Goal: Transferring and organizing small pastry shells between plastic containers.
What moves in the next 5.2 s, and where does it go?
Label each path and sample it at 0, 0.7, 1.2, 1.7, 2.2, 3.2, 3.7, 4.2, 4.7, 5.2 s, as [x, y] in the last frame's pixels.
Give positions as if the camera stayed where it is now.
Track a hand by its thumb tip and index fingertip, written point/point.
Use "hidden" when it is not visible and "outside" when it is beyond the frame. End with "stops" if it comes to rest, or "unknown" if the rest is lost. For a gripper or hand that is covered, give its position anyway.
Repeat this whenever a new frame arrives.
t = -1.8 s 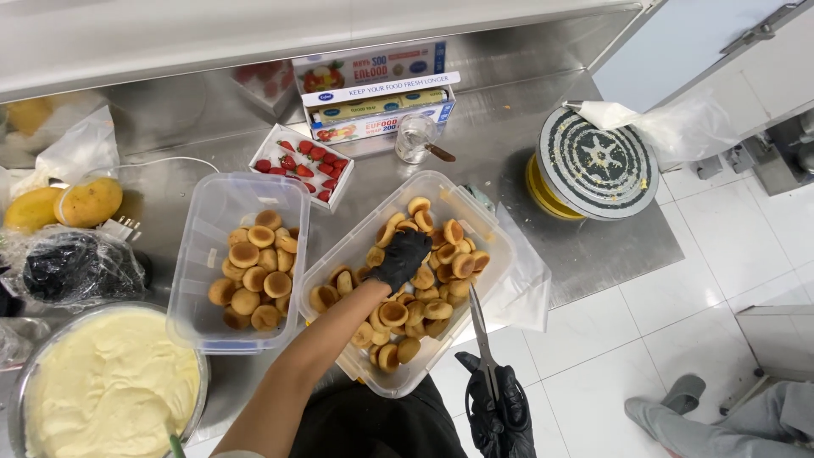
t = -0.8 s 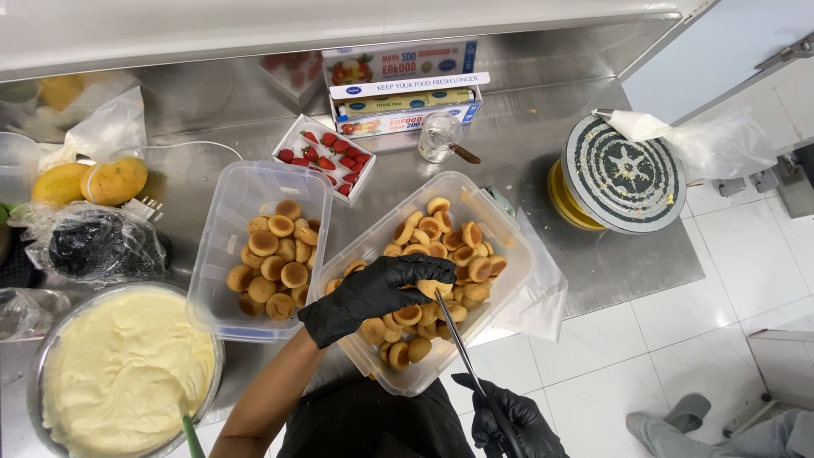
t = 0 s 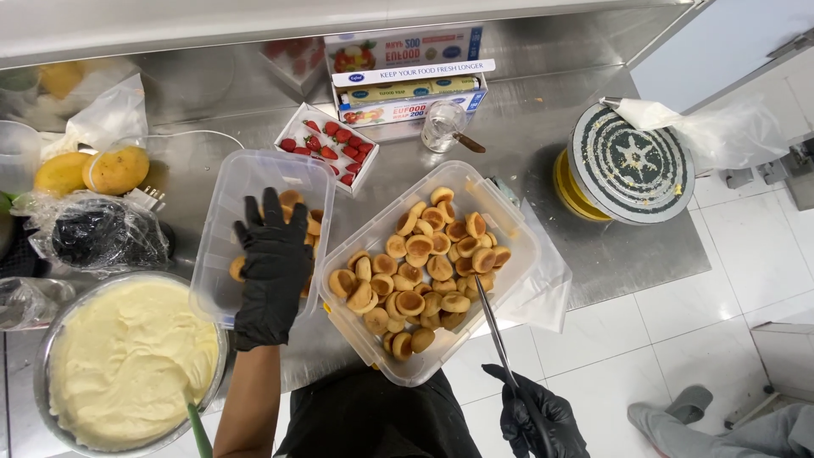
metal scissors with black handles: [507, 369] [510, 366] [478, 371] [471, 375] [466, 388] [525, 354] [544, 349] [529, 344] [495, 349] [477, 368]
small golden pastry shell: [370, 247] [287, 192] stops
small golden pastry shell: hidden hidden [436, 271] [434, 282] [420, 295] [287, 215] stops
small golden pastry shell: hidden hidden hidden hidden hidden hidden hidden [454, 302] [445, 270] [435, 274]
left hand: [317, 247]/[320, 205] [415, 266]/[415, 252] [424, 266]/[442, 258] [427, 296]/[448, 263] [417, 321]/[435, 277] [428, 304]/[435, 278] [440, 261]/[445, 239] [450, 304]/[453, 293] [437, 254]/[466, 253] [434, 244]/[453, 268]
right hand: [510, 400]/[497, 371] [516, 390]/[495, 371] [495, 400]/[467, 380] [484, 410]/[462, 382] [473, 406]/[462, 389] [539, 358]/[507, 352] [557, 357]/[521, 342] [541, 349]/[505, 336] [512, 370]/[476, 356] [501, 401]/[464, 381]

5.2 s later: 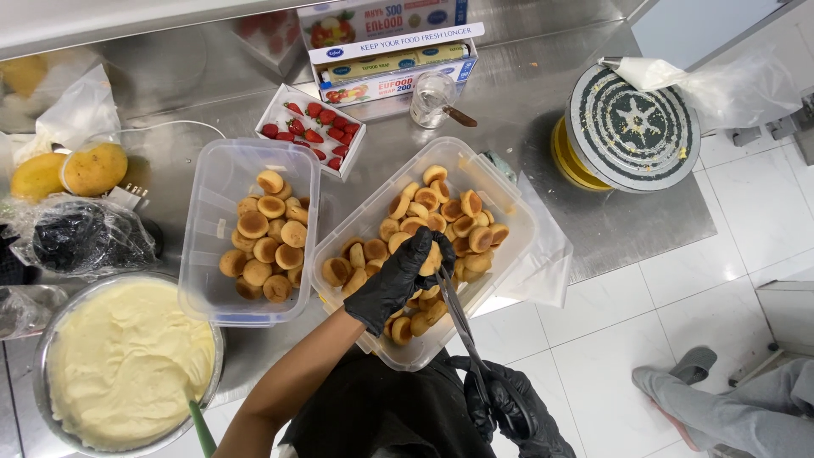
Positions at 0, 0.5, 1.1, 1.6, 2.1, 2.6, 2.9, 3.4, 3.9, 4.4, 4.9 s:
metal scissors with black handles: [473, 354] [461, 353] [458, 363] [445, 354] [526, 342] [565, 344] [561, 337] [548, 336] [545, 337] [500, 337] [522, 336]
small golden pastry shell: [429, 258] [434, 263] [433, 264] [377, 270] [232, 231] stops
small golden pastry shell: hidden hidden hidden hidden hidden hidden hidden hidden [473, 259] [465, 239] hidden
left hand: [425, 229]/[446, 253] [427, 247]/[449, 270] [426, 241]/[450, 262] [375, 261]/[394, 260] [414, 236]/[420, 210] [482, 247]/[487, 230] [435, 237]/[447, 220] [445, 238]/[453, 216] [469, 278]/[480, 253] [473, 264]/[478, 223] [430, 215]/[445, 179]
right hand: [498, 387]/[461, 365] [476, 386]/[463, 366] [459, 396]/[459, 356] [479, 381]/[472, 372] [559, 366]/[506, 354] [600, 376]/[542, 352] [593, 366]/[540, 346] [583, 369]/[524, 347] [579, 366]/[523, 345] [522, 356]/[478, 344] [544, 351]/[500, 334]

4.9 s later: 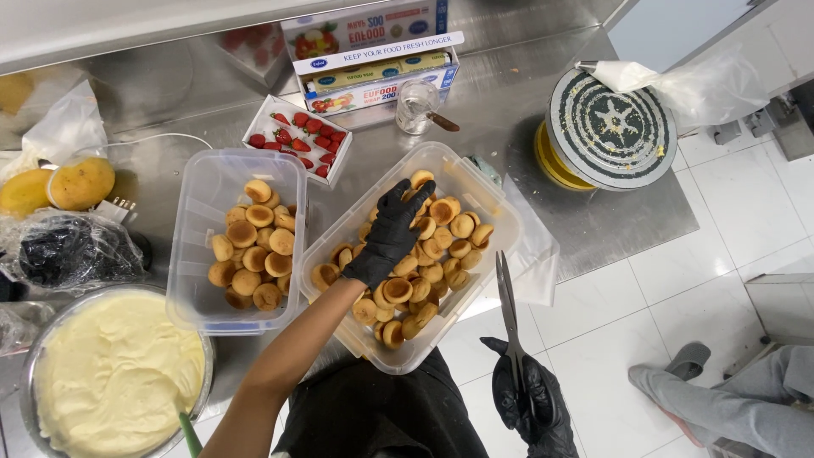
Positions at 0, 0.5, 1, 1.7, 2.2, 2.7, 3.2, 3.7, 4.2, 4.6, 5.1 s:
metal scissors with black handles: [514, 343] [519, 349] [508, 351] [472, 364] [462, 367] [452, 375] [439, 375] [487, 354] [505, 352] [500, 350] [473, 354]
small golden pastry shell: hidden hidden [447, 252] [428, 270] [418, 281] [405, 294] [397, 277] [245, 195] stops
left hand: [419, 226]/[432, 190] [437, 280]/[436, 252] [441, 258]/[448, 238] [435, 291]/[448, 246] [426, 303]/[440, 258] [408, 313]/[426, 269] [379, 300]/[401, 256] [393, 292]/[396, 269] [427, 247]/[427, 224] [424, 240]/[434, 233] [416, 233]/[436, 237]
right hand: [535, 358]/[493, 341] [535, 361]/[496, 351] [526, 363]/[485, 352] [490, 402]/[460, 374] [470, 406]/[461, 370] [472, 396]/[456, 388] [477, 424]/[452, 376] [499, 382]/[482, 362] [509, 387]/[499, 367] [506, 384]/[496, 363] [488, 388]/[469, 367]

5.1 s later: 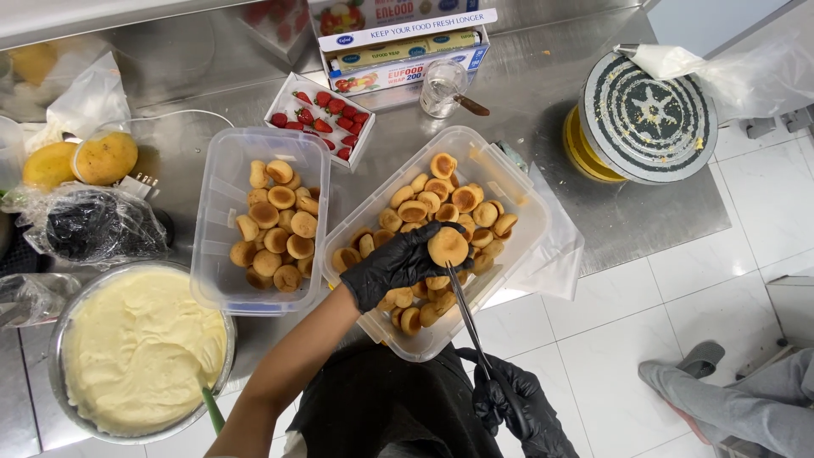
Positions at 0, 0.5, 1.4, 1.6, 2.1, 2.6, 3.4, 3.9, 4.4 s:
metal scissors with black handles: [477, 346] [481, 353] [464, 350] [467, 350] [469, 348] [495, 382] [466, 348] [507, 322] [503, 321]
small golden pastry shell: [446, 247] [438, 253] [432, 252] [442, 264] [443, 259] [469, 341] [404, 277] hidden hidden
left hand: [425, 221]/[446, 226] [435, 242]/[456, 232] [418, 248]/[435, 242] [431, 267]/[446, 247] [432, 273]/[443, 244] [456, 365]/[473, 304] [406, 300]/[405, 240] [423, 292]/[424, 276] [421, 275]/[418, 266]
right hand: [491, 381]/[472, 359] [498, 389]/[470, 362] [466, 386]/[465, 356] [470, 375]/[466, 350] [481, 375]/[464, 346] [488, 399]/[467, 367] [488, 392]/[451, 344] [513, 335]/[486, 314] [509, 334]/[482, 317]

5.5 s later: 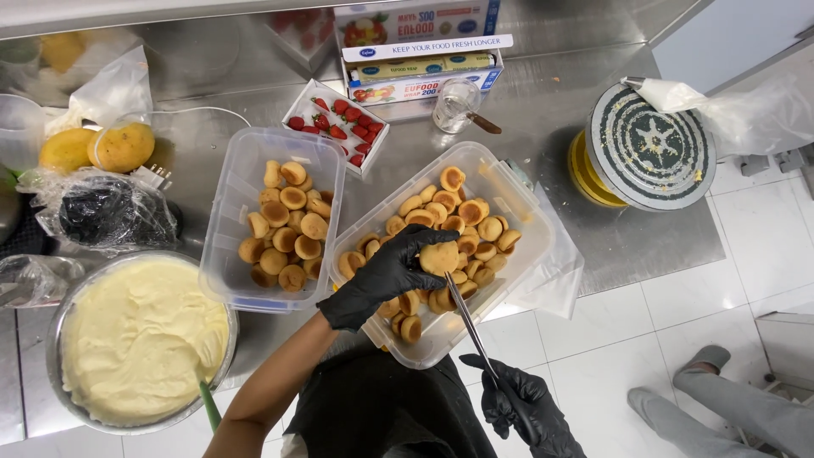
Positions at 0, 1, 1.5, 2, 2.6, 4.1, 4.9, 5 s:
metal scissors with black handles: [483, 354] [483, 354] [510, 339] [513, 339] [506, 346] stops
small golden pastry shell: [439, 257] [420, 245] [329, 181] stops
small golden pastry shell: hidden hidden hidden hidden [475, 266] [271, 184] stops
left hand: [444, 284]/[453, 238] [420, 264]/[433, 221] [407, 250]/[410, 219] [429, 282]/[434, 251] [473, 290]/[487, 244] [399, 298]/[394, 272] [408, 308]/[405, 292] [422, 289]/[416, 274]
right hand: [488, 381]/[472, 361] [493, 377]/[476, 360] [515, 361]/[493, 339] [518, 358]/[496, 340] [518, 368]/[489, 348] [509, 373]/[484, 349] [507, 363]/[483, 343] [508, 365]/[484, 343]

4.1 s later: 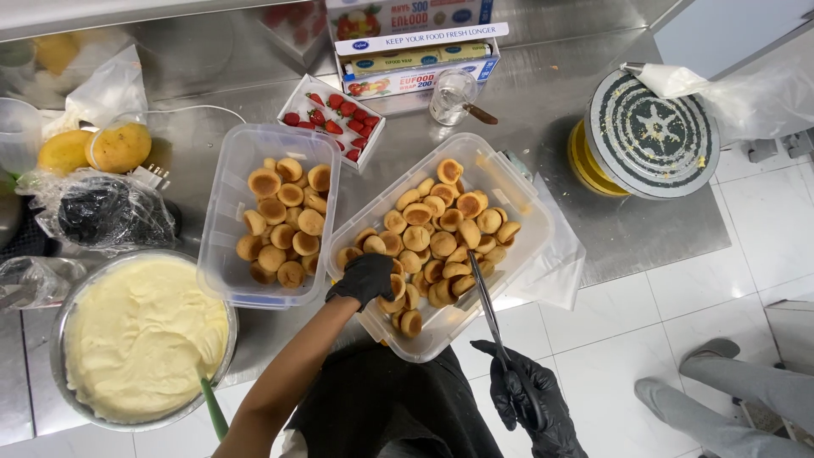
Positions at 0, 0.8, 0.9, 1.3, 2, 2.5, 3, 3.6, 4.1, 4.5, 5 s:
metal scissors with black handles: [499, 345] [496, 341] [498, 342] [496, 341] [488, 345] [483, 358] [479, 353] [472, 349] [469, 354] [466, 360] [483, 371]
small golden pastry shell: hidden hidden hidden hidden [431, 266] [437, 265] [439, 259] [439, 254] [429, 257] [428, 270] [447, 308]
left hand: [399, 295]/[393, 270] [409, 306]/[406, 289] [421, 286]/[416, 272] [425, 311]/[419, 286] [415, 245]/[436, 250] [423, 258]/[451, 244] [434, 263]/[447, 242] [429, 256]/[445, 236] [419, 264]/[436, 236] [419, 283]/[442, 249] [450, 344]/[473, 289]
right hand: [507, 371]/[483, 346] [504, 361]/[481, 341] [505, 363]/[482, 340] [502, 361]/[481, 341] [500, 367]/[475, 348] [505, 385]/[465, 365] [504, 381]/[466, 366] [475, 385]/[465, 354] [472, 393]/[465, 359] [478, 391]/[467, 362] [505, 416]/[470, 388]

